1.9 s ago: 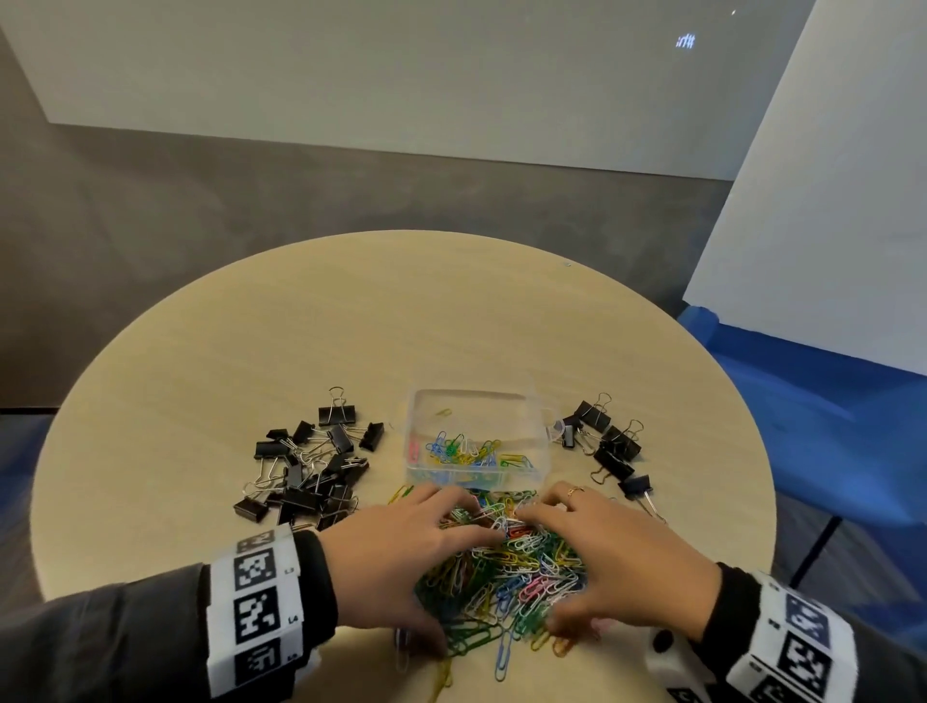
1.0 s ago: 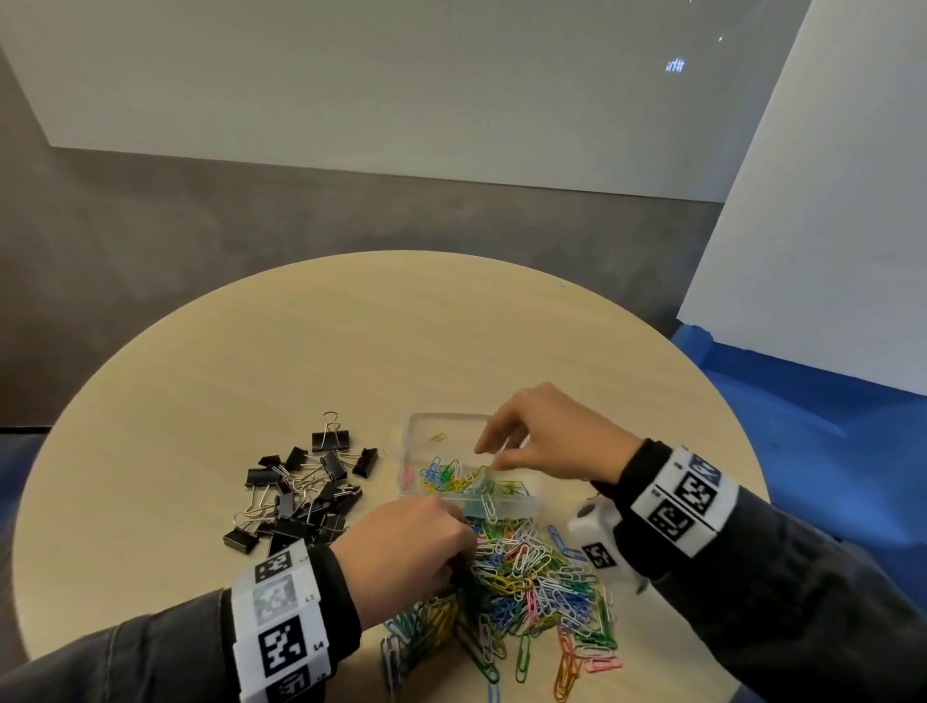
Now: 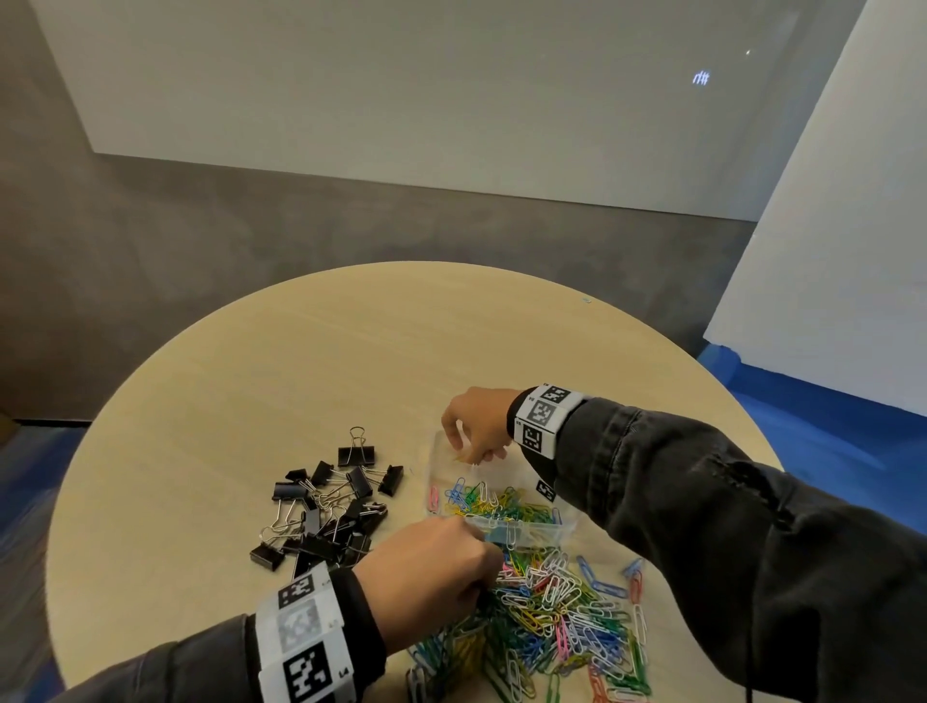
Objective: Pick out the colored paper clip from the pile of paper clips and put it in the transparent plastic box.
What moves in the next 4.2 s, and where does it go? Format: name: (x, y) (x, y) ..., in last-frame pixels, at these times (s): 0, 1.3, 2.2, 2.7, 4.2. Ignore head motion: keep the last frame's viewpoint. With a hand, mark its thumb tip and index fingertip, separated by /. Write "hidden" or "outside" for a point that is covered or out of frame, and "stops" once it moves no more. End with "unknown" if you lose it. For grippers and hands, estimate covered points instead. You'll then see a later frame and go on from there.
transparent plastic box: (497, 493) (518, 417) (517, 441) (514, 462) (517, 496)
pile of colored paper clips: (536, 620) (515, 606) (515, 606) (515, 606) (537, 621)
left hand: (474, 572)/(485, 573) (428, 461)/(448, 465) (446, 520)/(451, 498) (471, 471)/(480, 453) (464, 684)/(537, 567)
right hand: (471, 457)/(468, 448) (574, 367)/(571, 375) (560, 391)/(557, 394) (549, 402)/(544, 405) (587, 699)/(575, 541)

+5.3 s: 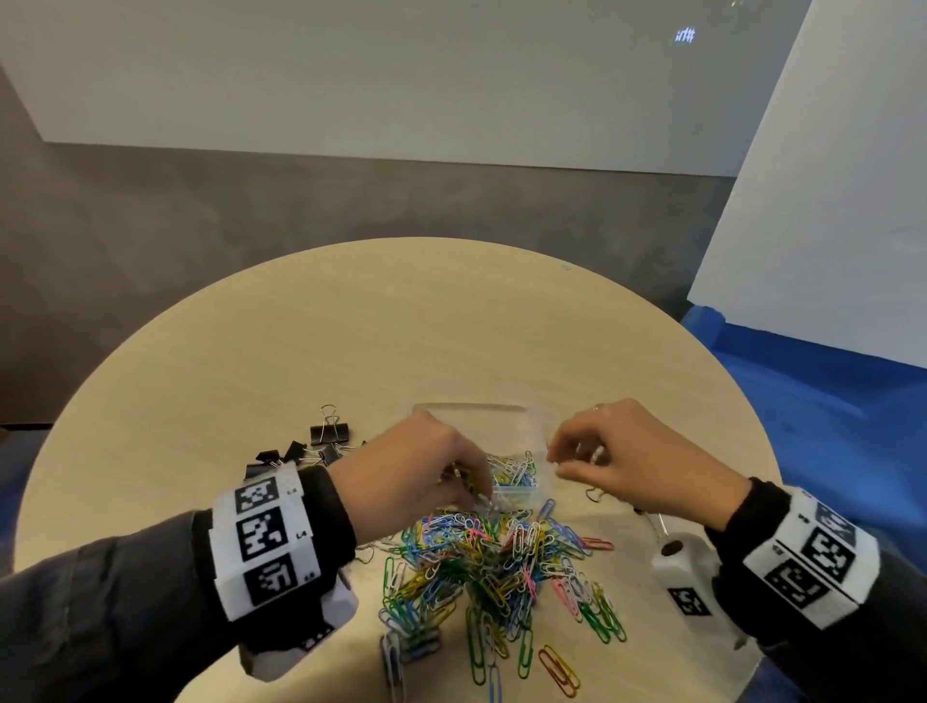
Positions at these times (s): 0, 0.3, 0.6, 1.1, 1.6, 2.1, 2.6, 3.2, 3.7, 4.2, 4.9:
pile of colored paper clips: (490, 568) (476, 568) (461, 574) (479, 577) (489, 570) (487, 570) (488, 581) (494, 571) (491, 572) (476, 579) (452, 579)
left hand: (483, 496)/(495, 495) (486, 458)/(504, 432) (418, 480)/(441, 458) (348, 518)/(365, 512) (434, 531)/(426, 480) (447, 585)/(442, 508) (448, 684)/(489, 518) (446, 544)/(467, 520) (441, 527)/(465, 520) (457, 430)/(472, 417) (447, 447)/(469, 457)
right hand: (550, 467)/(546, 462) (519, 562)/(488, 508) (518, 564)/(486, 536) (522, 525)/(519, 518) (518, 477)/(515, 455) (581, 634)/(586, 597) (521, 680)/(510, 523) (538, 532)/(535, 524) (523, 457)/(505, 447) (507, 523)/(495, 512) (510, 602)/(457, 558)

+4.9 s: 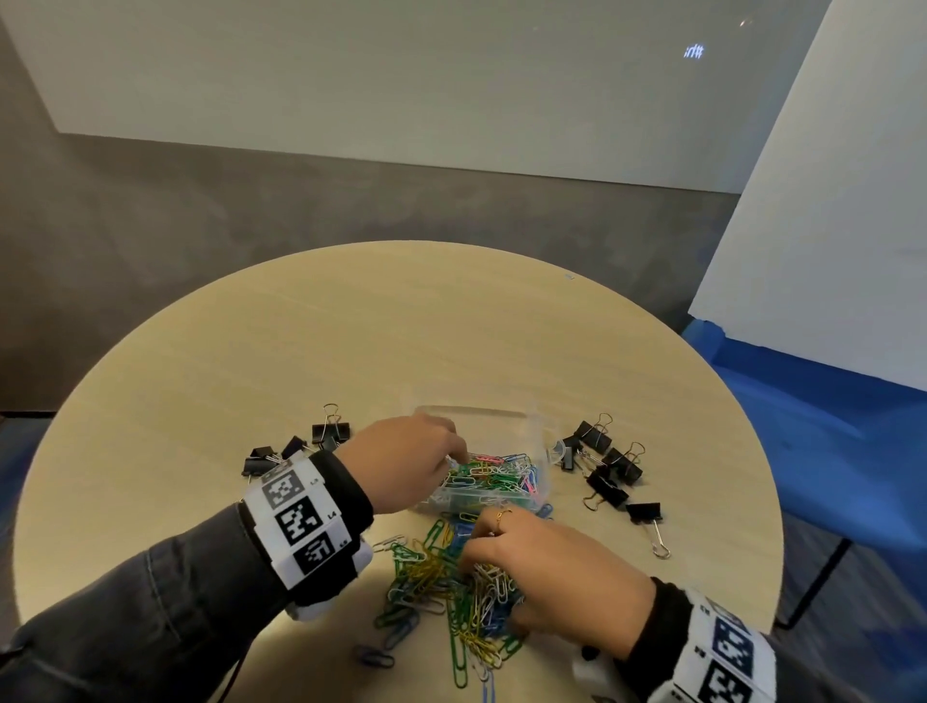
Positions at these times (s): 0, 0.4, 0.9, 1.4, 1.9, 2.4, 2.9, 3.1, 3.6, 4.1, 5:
pile of colored paper clips: (449, 583) (458, 587) (484, 580) (498, 581) (516, 596) (508, 588) (494, 590) (484, 581) (484, 581) (484, 581) (482, 566)
left hand: (448, 451)/(469, 462) (440, 440)/(457, 457) (442, 491)/(468, 505) (437, 521)/(482, 528) (471, 647)/(527, 528) (466, 557)/(493, 531) (482, 541)/(495, 525) (488, 524)/(499, 503) (488, 439)/(504, 423) (366, 625)/(403, 538) (460, 694)/(468, 658)
right hand: (505, 608)/(455, 562) (488, 558)/(475, 548) (512, 456)/(503, 441) (540, 561)/(528, 526) (567, 656)/(545, 532) (532, 566)/(511, 544) (515, 460)/(507, 454) (525, 452)/(503, 436) (572, 507)/(552, 490) (598, 617)/(567, 535) (498, 688)/(473, 670)

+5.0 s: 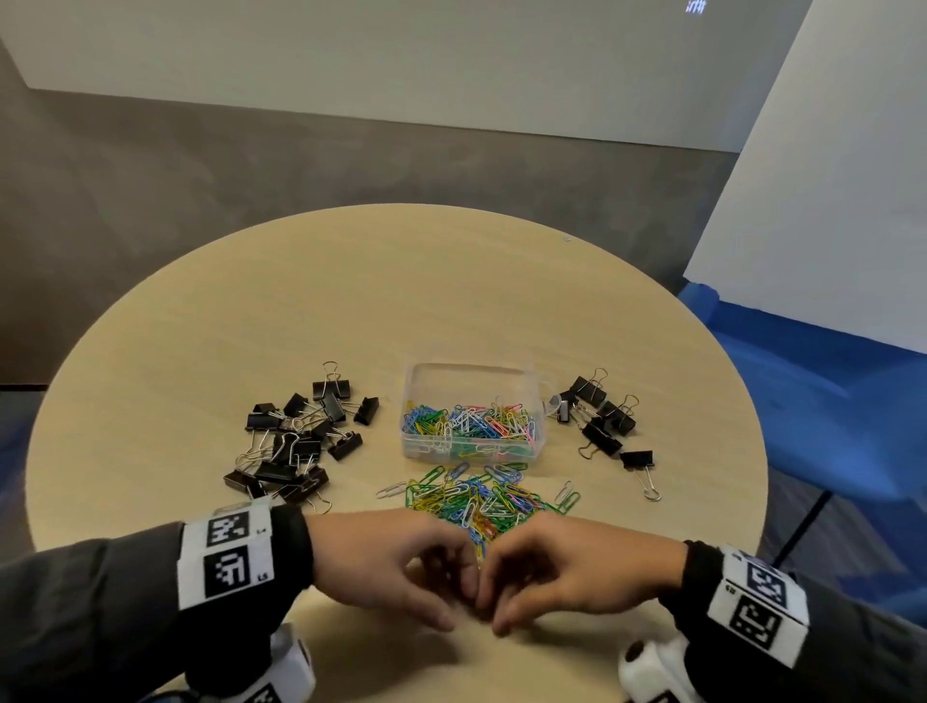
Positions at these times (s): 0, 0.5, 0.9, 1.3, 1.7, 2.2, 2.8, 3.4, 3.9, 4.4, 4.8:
pile of colored paper clips: (482, 504) (487, 517) (487, 513) (487, 509) (487, 509) (472, 512) (479, 516) (485, 520) (499, 527) (496, 529) (480, 524)
left hand: (464, 616)/(470, 587) (459, 590)/(469, 450) (456, 509)/(476, 463) (443, 475)/(450, 473) (455, 473)/(466, 470) (464, 401)/(473, 377) (422, 490)/(455, 483) (462, 562)/(482, 473) (449, 502)/(468, 487) (458, 492)/(467, 484) (462, 484)/(474, 480)
right hand: (499, 611)/(475, 596) (532, 618)/(513, 463) (495, 527)/(475, 467) (508, 483)/(495, 465) (511, 395)/(503, 384) (508, 458)/(499, 452) (509, 509)/(488, 474) (500, 509)/(468, 480) (517, 405)/(510, 408) (536, 566)/(534, 479) (501, 506)/(473, 484)

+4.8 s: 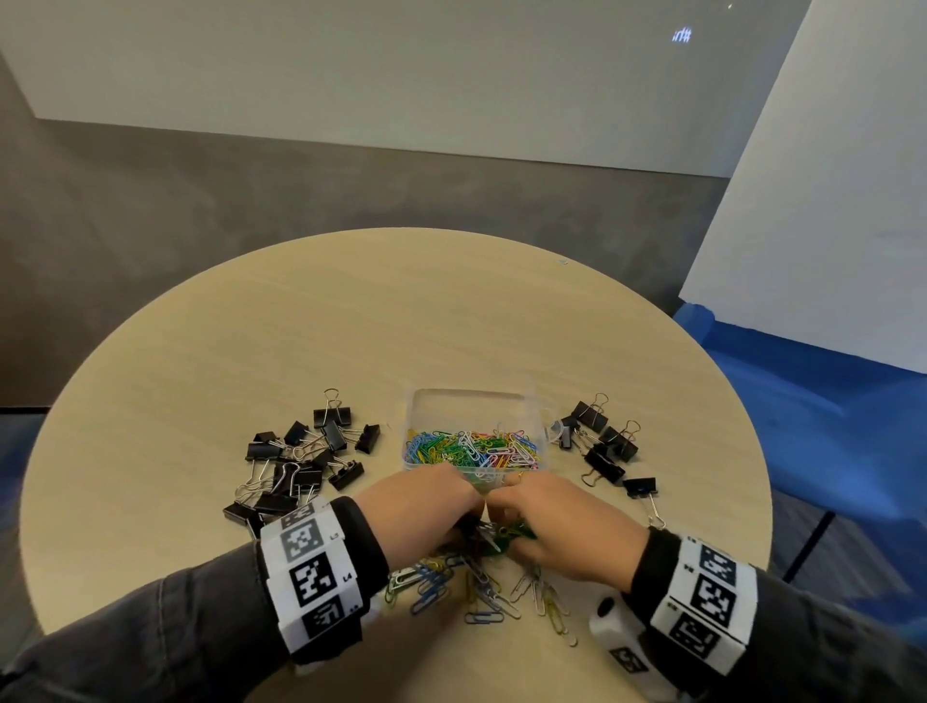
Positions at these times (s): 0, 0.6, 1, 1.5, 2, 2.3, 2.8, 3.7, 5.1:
left hand: (466, 516)/(478, 511) (476, 425)/(480, 412) (440, 513)/(446, 468) (472, 578)/(465, 512) (431, 557)/(444, 538) (493, 629)/(487, 502) (469, 542)/(486, 506) (475, 446)/(493, 439) (454, 537)/(476, 519)
right hand: (505, 538)/(477, 515) (525, 428)/(513, 423) (570, 581)/(544, 506) (488, 571)/(490, 525) (540, 600)/(543, 582) (518, 613)/(513, 508) (497, 559)/(479, 516) (515, 428)/(503, 412) (495, 559)/(483, 537)

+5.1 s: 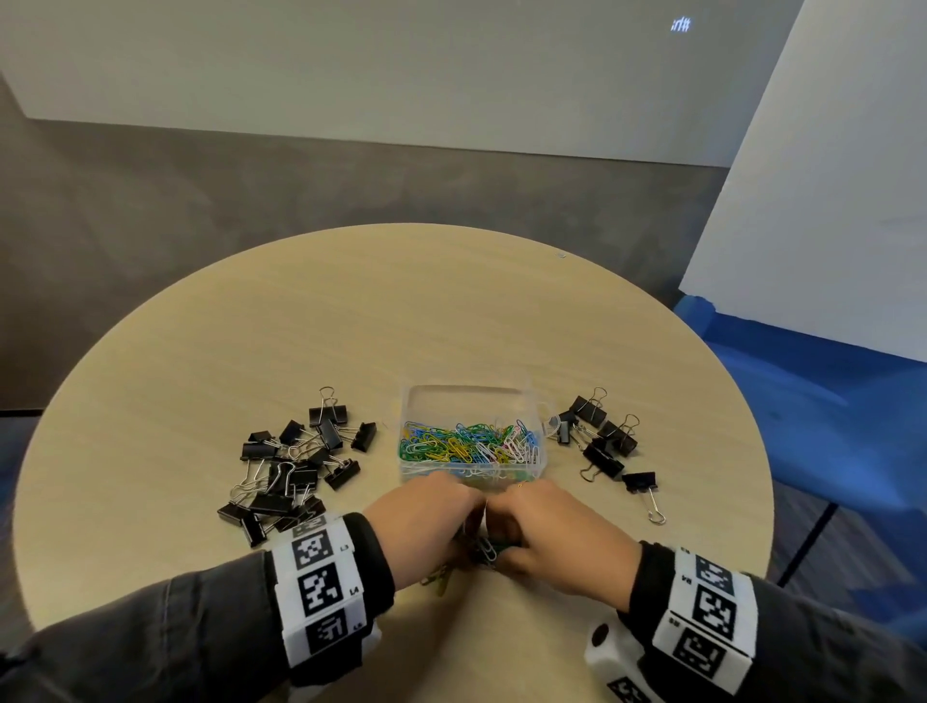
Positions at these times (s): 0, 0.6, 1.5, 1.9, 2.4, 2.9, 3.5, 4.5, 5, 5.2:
pile of colored paper clips: (482, 548) (476, 548) (474, 547) (477, 541) (470, 540) (472, 527) (456, 532) (477, 550) (479, 447) (479, 447)
left hand: (451, 534)/(473, 516) (473, 422)/(468, 421) (452, 530)/(459, 505) (451, 539)/(461, 529) (453, 536)/(459, 526) (451, 509)/(461, 507) (430, 568)/(459, 516) (430, 545)/(435, 532) (456, 445)/(459, 443) (445, 416)/(461, 398)
right hand: (493, 556)/(480, 533) (522, 435)/(512, 424) (500, 543)/(498, 538) (508, 530)/(512, 531) (508, 521)/(507, 498) (517, 524)/(521, 533) (479, 582)/(461, 519) (490, 540)/(488, 534) (509, 436)/(506, 417) (524, 635)/(517, 598)

